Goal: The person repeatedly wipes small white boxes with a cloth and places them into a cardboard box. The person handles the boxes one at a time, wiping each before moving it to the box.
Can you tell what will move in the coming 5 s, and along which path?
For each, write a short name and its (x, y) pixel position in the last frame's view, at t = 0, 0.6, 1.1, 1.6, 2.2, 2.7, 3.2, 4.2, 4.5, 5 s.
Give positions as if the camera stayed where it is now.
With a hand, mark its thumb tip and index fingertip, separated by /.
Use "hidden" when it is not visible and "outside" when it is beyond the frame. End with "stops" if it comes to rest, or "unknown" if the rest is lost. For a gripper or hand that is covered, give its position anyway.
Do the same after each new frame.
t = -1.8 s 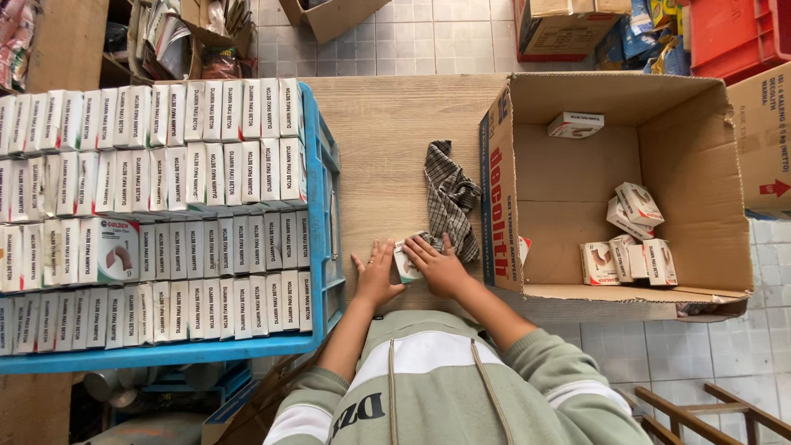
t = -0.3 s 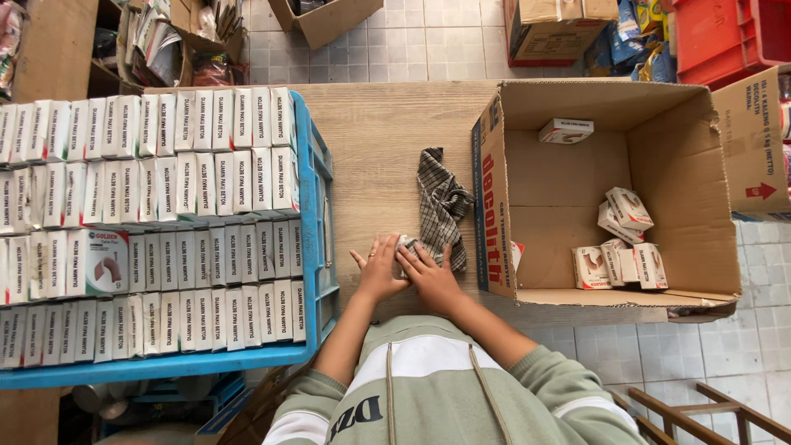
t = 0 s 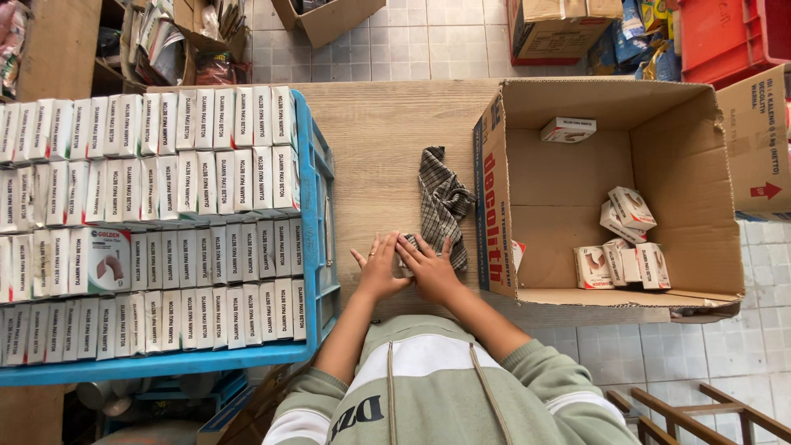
small white box: (404, 256) (405, 251) (406, 250) (400, 252) (330, 273) (151, 261) (126, 252) (115, 263) stops
left hand: (412, 282)/(398, 232) (410, 283)/(400, 232) (411, 283)/(400, 231) (409, 278)/(391, 229) (328, 316)/(299, 262) (125, 307)/(99, 279) (99, 291)/(79, 272) (124, 297)/(68, 270) (214, 283)/(181, 246) (513, 272)/(532, 227)
right hand: (419, 278)/(395, 246) (422, 282)/(398, 266) (428, 283)/(400, 257) (435, 286)/(421, 273) (325, 322)/(317, 235) (146, 300)/(82, 246) (117, 287)/(64, 253) (145, 292)/(78, 269) (219, 282)/(183, 249) (531, 256)/(537, 221)

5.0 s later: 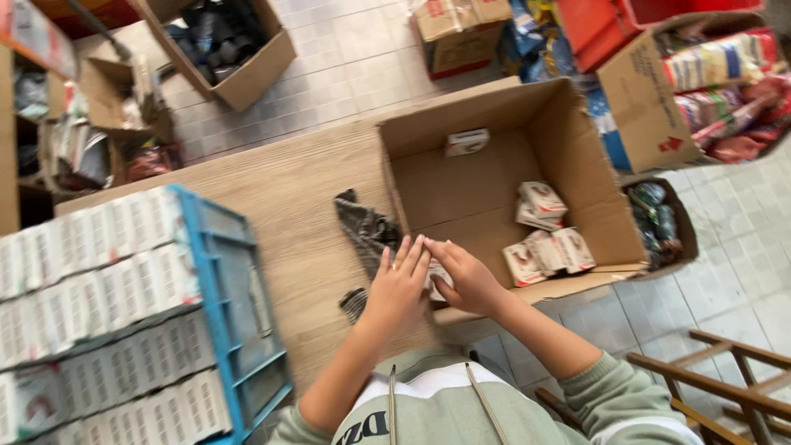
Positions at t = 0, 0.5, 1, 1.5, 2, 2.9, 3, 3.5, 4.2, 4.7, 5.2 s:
small white box: (467, 142) (467, 142) (470, 160) (469, 174) (312, 315) (337, 313) (337, 313) (334, 313) (338, 305) (336, 312) (333, 312)
left hand: (426, 295)/(428, 249) (456, 145)/(442, 149) (472, 160)/(457, 161) (468, 200)/(461, 135) (323, 338)/(287, 302) (343, 333)/(322, 292) (341, 336)/(323, 292) (337, 338)/(322, 293) (338, 337)/(322, 292) (336, 336)/(320, 290) (331, 336)/(319, 289)
right hand: (433, 278)/(426, 244) (493, 143)/(497, 156) (492, 139)/(486, 144) (465, 160)/(466, 155) (366, 327)/(357, 304) (358, 332)/(328, 304) (363, 338)/(337, 321) (344, 350)/(332, 316) (353, 348)/(333, 325) (340, 334)/(330, 301) (334, 341)/(320, 311)

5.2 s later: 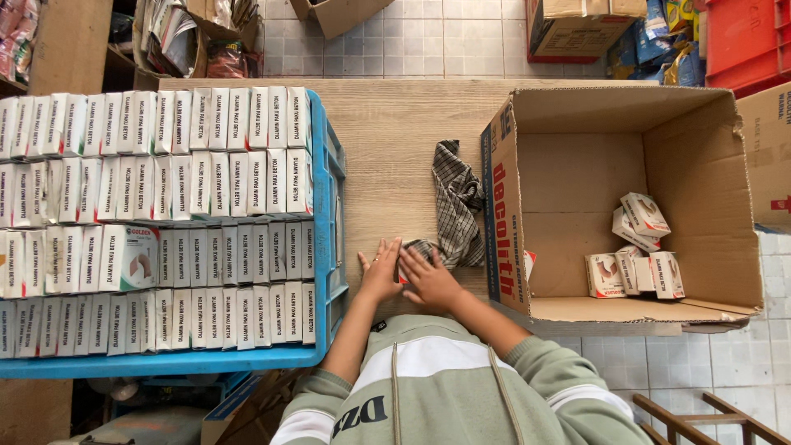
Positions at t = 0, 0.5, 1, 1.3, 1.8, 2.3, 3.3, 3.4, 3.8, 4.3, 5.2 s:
small white box: (405, 265) (411, 257) (410, 259) (411, 255) (411, 256) (411, 253) (412, 262) (412, 256) (416, 250) (405, 267) (397, 261)
left hand: (400, 287)/(400, 238) (402, 288)/(400, 238) (404, 290)/(400, 239) (403, 287)/(400, 238) (419, 288)/(408, 234) (415, 288)/(410, 235) (414, 287)/(410, 233) (412, 288)/(410, 236) (415, 287)/(415, 233) (402, 296)/(391, 239) (393, 291)/(387, 247)
right hand: (401, 293)/(395, 260) (409, 308)/(397, 277) (430, 299)/(404, 274) (422, 293)/(393, 274) (426, 273)/(407, 256) (439, 292)/(409, 270) (433, 272)/(405, 242) (427, 281)/(400, 260) (423, 282)/(403, 266) (441, 266)/(436, 258) (414, 300)/(390, 280)

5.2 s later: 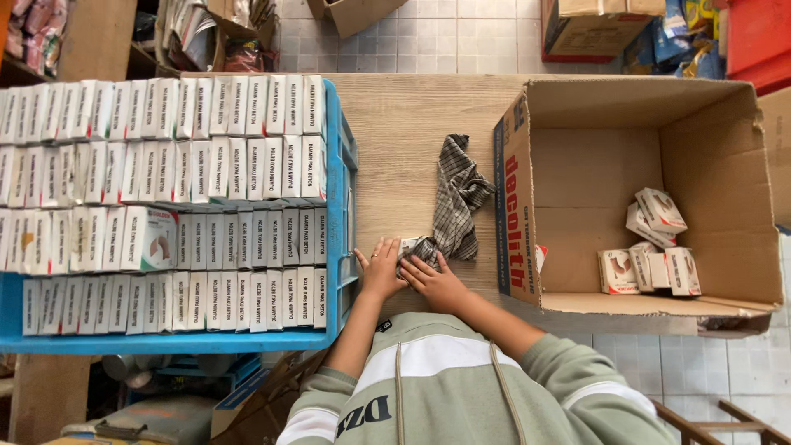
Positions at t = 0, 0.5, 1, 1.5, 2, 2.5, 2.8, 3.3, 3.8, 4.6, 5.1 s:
right hand: (425, 291)/(401, 271) (434, 289)/(408, 271) (445, 278)/(413, 249) (435, 275)/(405, 248) (424, 279)/(399, 252) (423, 288)/(397, 275) (457, 274)/(438, 256) (424, 271)/(404, 238) (425, 269)/(405, 242) (456, 271)/(446, 266) (424, 275)/(404, 248)

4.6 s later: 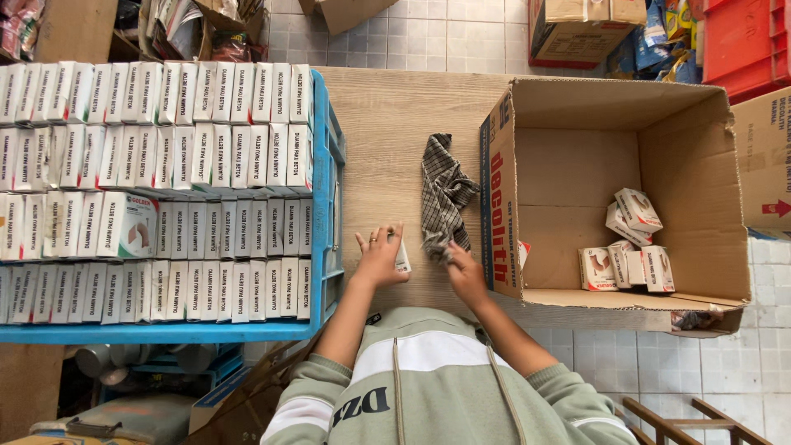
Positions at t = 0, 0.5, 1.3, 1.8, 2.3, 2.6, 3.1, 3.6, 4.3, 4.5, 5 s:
left hand: (405, 279)/(402, 223) (393, 282)/(382, 233) (392, 281)/(380, 236) (391, 279)/(381, 235) (391, 279)/(379, 235) (392, 280)/(377, 236) (391, 281)/(377, 236) (404, 275)/(389, 221) stops
right hand: (445, 264)/(435, 259) (414, 268)/(394, 240) (427, 275)/(395, 249) (405, 282)/(381, 255) (405, 282)/(377, 263) (408, 273)/(384, 246) (402, 277)/(377, 258) (436, 257)/(421, 241) (417, 268)/(390, 242) (416, 277)/(389, 256) (420, 283)/(394, 264)

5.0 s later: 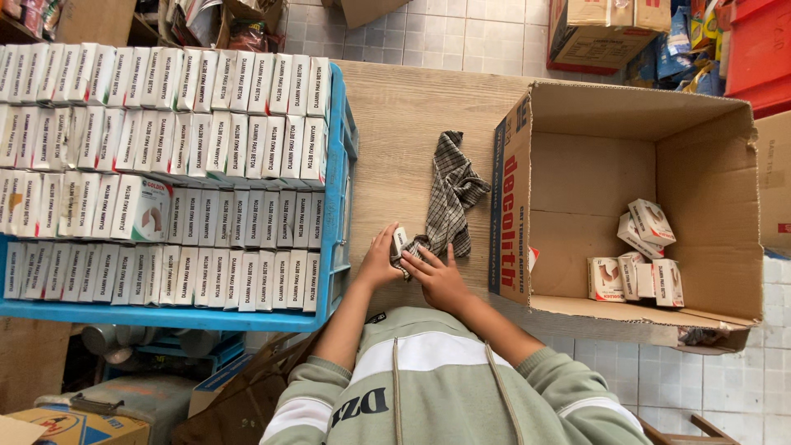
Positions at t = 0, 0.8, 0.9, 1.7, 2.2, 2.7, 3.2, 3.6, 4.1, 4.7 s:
small white box: (400, 244) (407, 247) (401, 257) (158, 203) (160, 199) (161, 214) stops
small white box: (651, 221) (651, 221) (651, 221) (651, 221) (651, 221) (651, 221) (651, 221) (628, 231) (587, 227) (564, 205)
small white box: (635, 237) (635, 237) (635, 237) (635, 237) (635, 237) (635, 237) (635, 237) (635, 237) (600, 244) (571, 236)
left hand: (406, 272)/(398, 222) (412, 287)/(365, 225) (403, 305)/(351, 231) (133, 242)/(136, 226) (143, 239)/(127, 217) (181, 245)/(152, 214) (479, 241)/(516, 202) (625, 257)/(658, 215) (619, 237)/(631, 200) (584, 216)/(620, 160)
right hand: (424, 281)/(400, 261) (438, 258)/(427, 229) (432, 263)/(416, 220) (144, 239)/(124, 205) (163, 240)/(117, 204) (206, 252)/(168, 207) (498, 230)/(505, 190) (677, 263)/(687, 227) (643, 248)/(635, 225) (611, 230)/(634, 160)

